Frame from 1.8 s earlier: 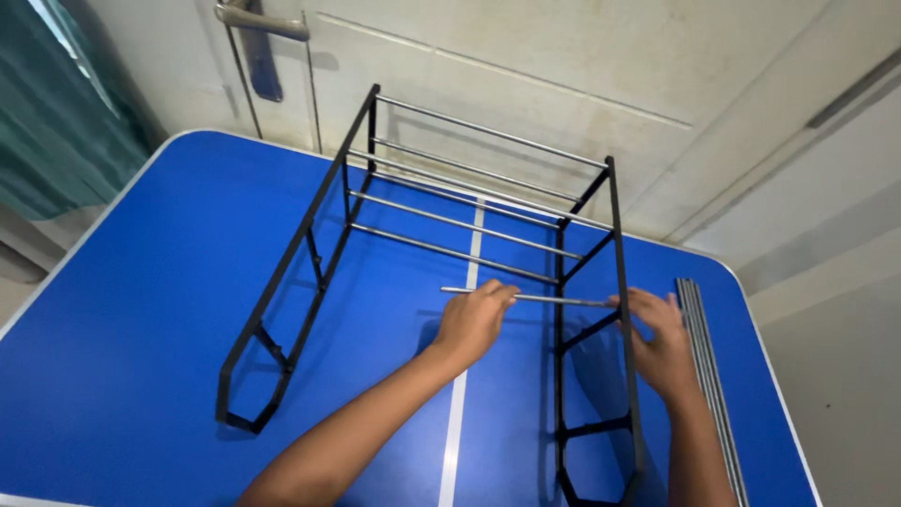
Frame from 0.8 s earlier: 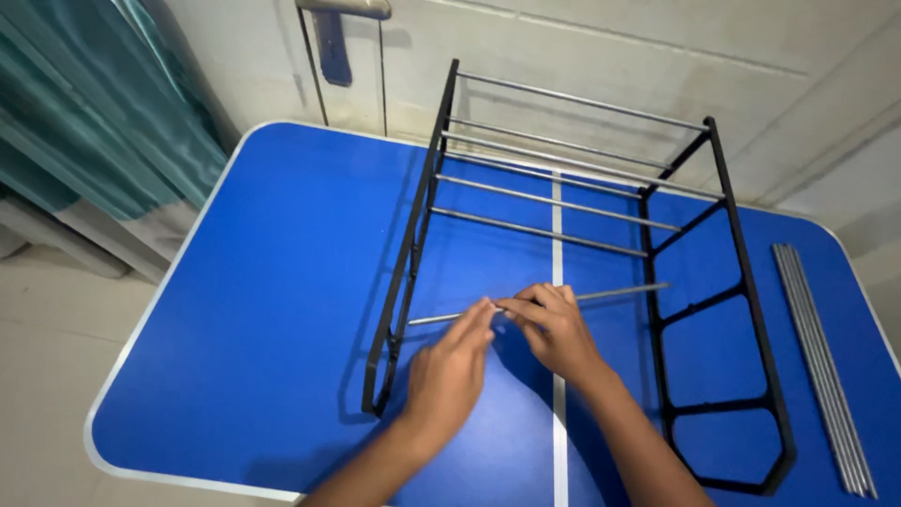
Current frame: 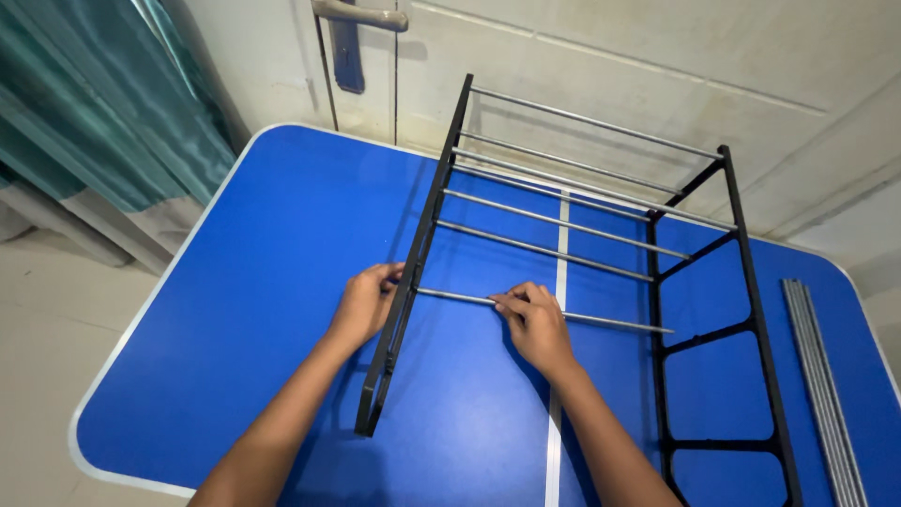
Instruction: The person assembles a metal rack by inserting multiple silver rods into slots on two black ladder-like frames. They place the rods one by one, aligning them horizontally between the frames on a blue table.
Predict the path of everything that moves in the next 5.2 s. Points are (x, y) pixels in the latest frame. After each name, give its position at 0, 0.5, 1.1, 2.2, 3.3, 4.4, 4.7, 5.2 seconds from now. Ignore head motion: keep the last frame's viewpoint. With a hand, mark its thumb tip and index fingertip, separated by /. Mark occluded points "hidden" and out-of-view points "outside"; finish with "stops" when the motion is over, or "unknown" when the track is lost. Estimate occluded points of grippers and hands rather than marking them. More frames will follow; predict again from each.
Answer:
silver metal rod: (811, 397) (811, 397) (811, 397) (811, 397) (811, 397) (811, 397) (811, 397) (793, 408)
left hand: (405, 287)/(405, 272) (414, 293)/(412, 285) (418, 295)/(419, 275) (429, 300)/(431, 287) (427, 298)/(427, 280) (612, 372)/(623, 326) (784, 421)/(797, 386) (868, 456)/(882, 434)
right hand: (498, 307)/(492, 297) (497, 309)/(490, 299) (515, 335)/(515, 311) (663, 360)/(668, 351) (661, 353)/(666, 349) (821, 422)/(833, 414) (794, 437)/(807, 434) (790, 440)/(795, 445)

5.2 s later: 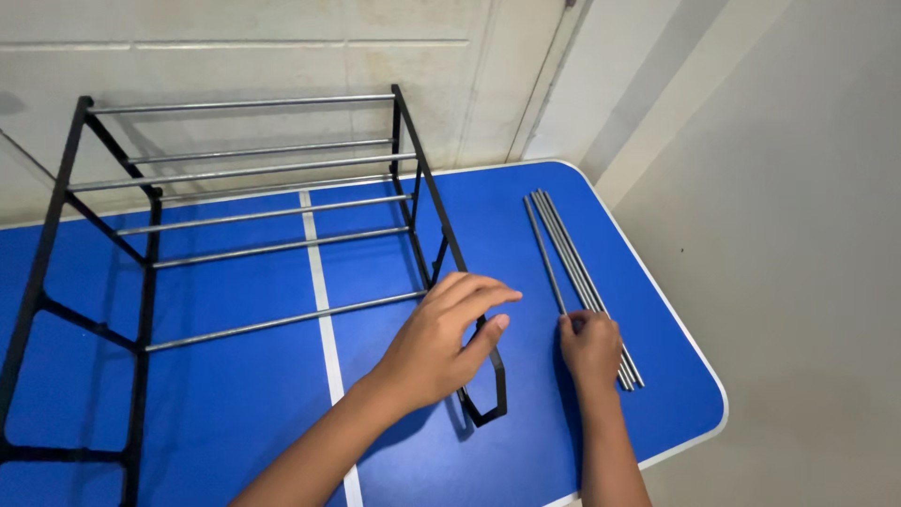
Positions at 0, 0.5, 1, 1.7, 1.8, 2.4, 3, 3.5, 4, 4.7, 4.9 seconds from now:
silver metal rod: (558, 290) (513, 246) (406, 279) (184, 348) (229, 336) (327, 268) (320, 274) (313, 276) (315, 278) (308, 285) (306, 283)
left hand: (505, 321)/(515, 297) (476, 290)/(471, 248) (338, 267)/(368, 272) (140, 368)/(175, 350) (182, 350)/(216, 335) (9, 414)/(9, 344) (171, 315)/(175, 297) (171, 323)/(178, 308) (169, 322)/(179, 310) (162, 317)/(170, 310) (159, 317)/(169, 311)
right hand: (564, 316)/(572, 318) (579, 302)/(582, 296) (497, 314)/(501, 304) (209, 356)/(186, 328) (217, 344)/(186, 318) (290, 277)/(287, 269) (278, 286)/(281, 281) (274, 288)/(279, 284) (266, 291)/(275, 286) (253, 296)/(259, 288) (270, 284)/(270, 266)

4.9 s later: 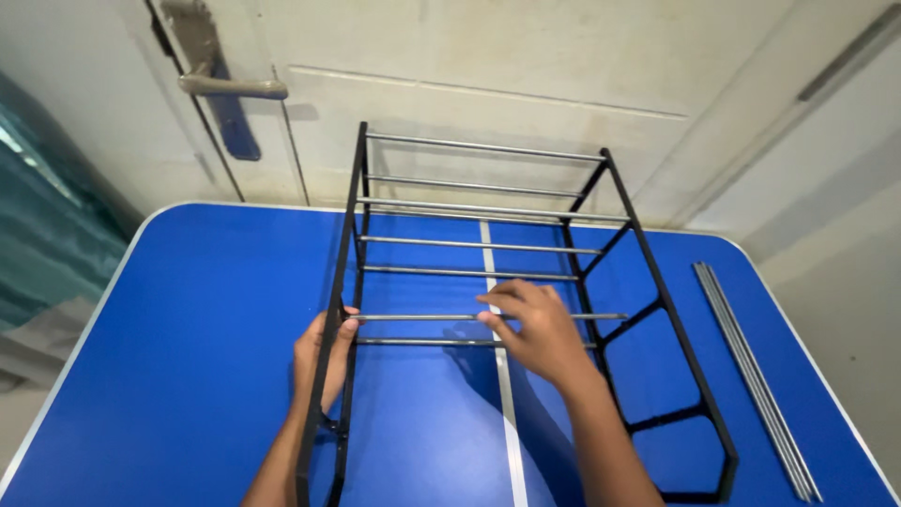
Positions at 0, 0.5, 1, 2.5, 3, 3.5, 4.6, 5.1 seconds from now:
silver metal rod: (489, 317) (484, 320) (545, 331) (498, 321) (498, 320) (488, 317) stops
left hand: (355, 318)/(358, 313) (338, 314)/(338, 299) (387, 376)/(394, 372) (586, 325)/(599, 328) (588, 326)/(595, 327) (595, 363)/(599, 352) (341, 316)/(346, 306) (336, 332)/(341, 323)
right hand: (481, 316)/(481, 298) (713, 364)/(708, 342) (633, 330)/(638, 309) (610, 341)/(606, 326) (623, 337)/(621, 319) (621, 334)/(616, 321) (621, 332)/(615, 322) (605, 341)/(602, 327)

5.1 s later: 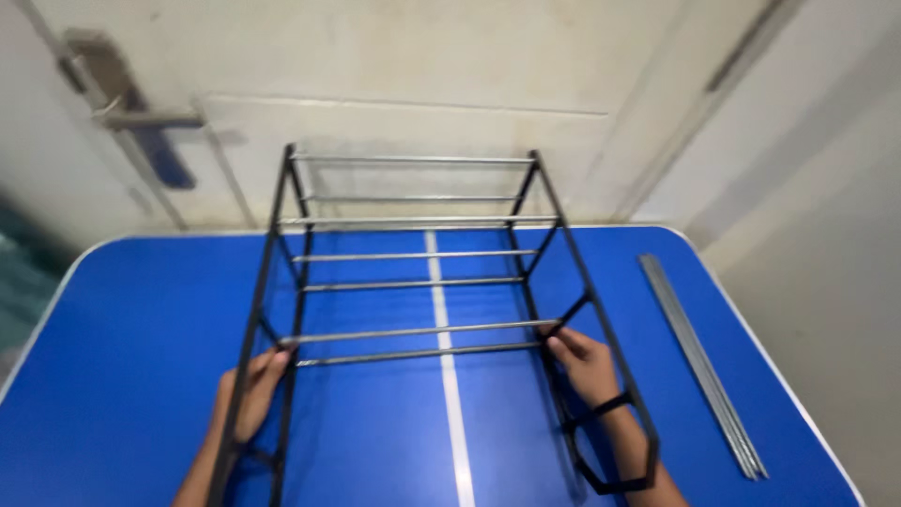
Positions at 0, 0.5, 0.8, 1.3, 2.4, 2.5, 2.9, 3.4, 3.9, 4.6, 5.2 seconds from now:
silver metal rod: (693, 362) (693, 362) (693, 362) (679, 354) (591, 349) (578, 362) (503, 357) (474, 316) (457, 311) (445, 295) (444, 299)
right hand: (554, 341)/(552, 327) (673, 340)/(680, 329) (685, 354)/(693, 346) (681, 359)/(693, 352) (633, 362)/(631, 342) (609, 377)/(608, 354) (493, 392)/(487, 367) (433, 328)/(411, 312) (416, 320)/(394, 305) (407, 307)/(392, 296) (400, 309)/(388, 299)

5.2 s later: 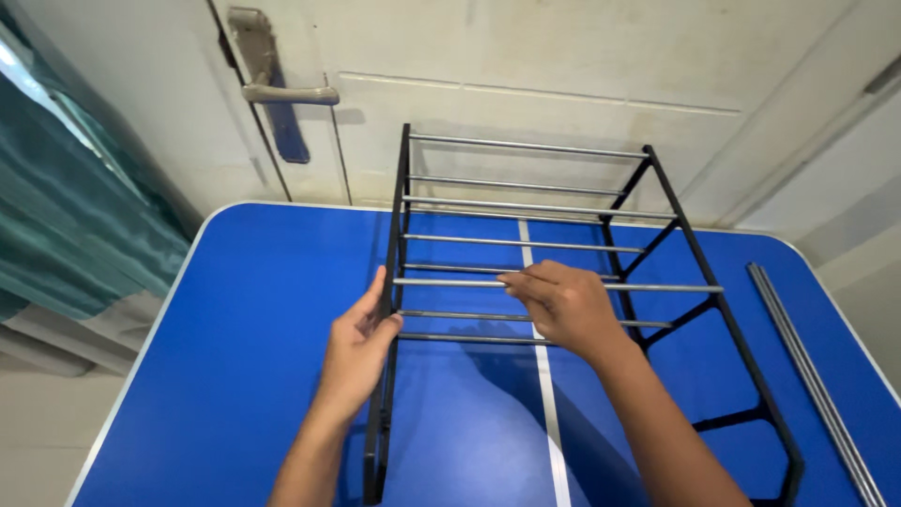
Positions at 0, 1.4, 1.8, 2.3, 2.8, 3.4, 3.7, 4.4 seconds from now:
left hand: (401, 317)/(385, 269) (423, 297)/(442, 281) (423, 295)/(443, 279) (422, 296)/(443, 280) (426, 293)/(445, 281) (337, 301)/(377, 258) (351, 320)/(380, 288) (320, 330)/(333, 302)
right hand: (514, 290)/(504, 279) (714, 317)/(711, 317) (715, 319)/(714, 317) (712, 318)/(709, 320) (709, 317)/(708, 323) (747, 315)/(700, 291) (715, 336)/(672, 319) (718, 353)/(716, 336)

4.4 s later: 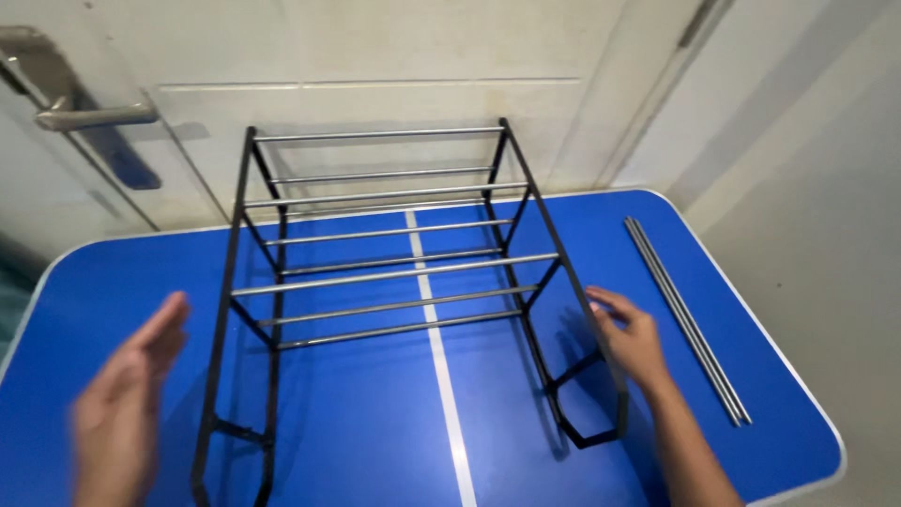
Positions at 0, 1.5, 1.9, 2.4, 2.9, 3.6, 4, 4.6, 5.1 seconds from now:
silver metal rod: (679, 318) (638, 289) (581, 333) (465, 377) (368, 375) (428, 389) (431, 395) (426, 396) (414, 397)
left hand: (136, 369)/(168, 333) (563, 355)/(569, 352) (479, 349)/(482, 320) (334, 379)/(365, 387) outside (274, 443)/(277, 425) (285, 434)/(285, 421) (293, 436)/(292, 429) (291, 435)/(285, 419)
right hand: (592, 310)/(592, 293) (642, 321)/(645, 315) (627, 348)/(628, 333) (478, 382)/(456, 372) (400, 379)/(377, 368) (434, 392)/(431, 384) (436, 398)/(433, 390) (435, 402)/(428, 392) (435, 419)/(423, 388)

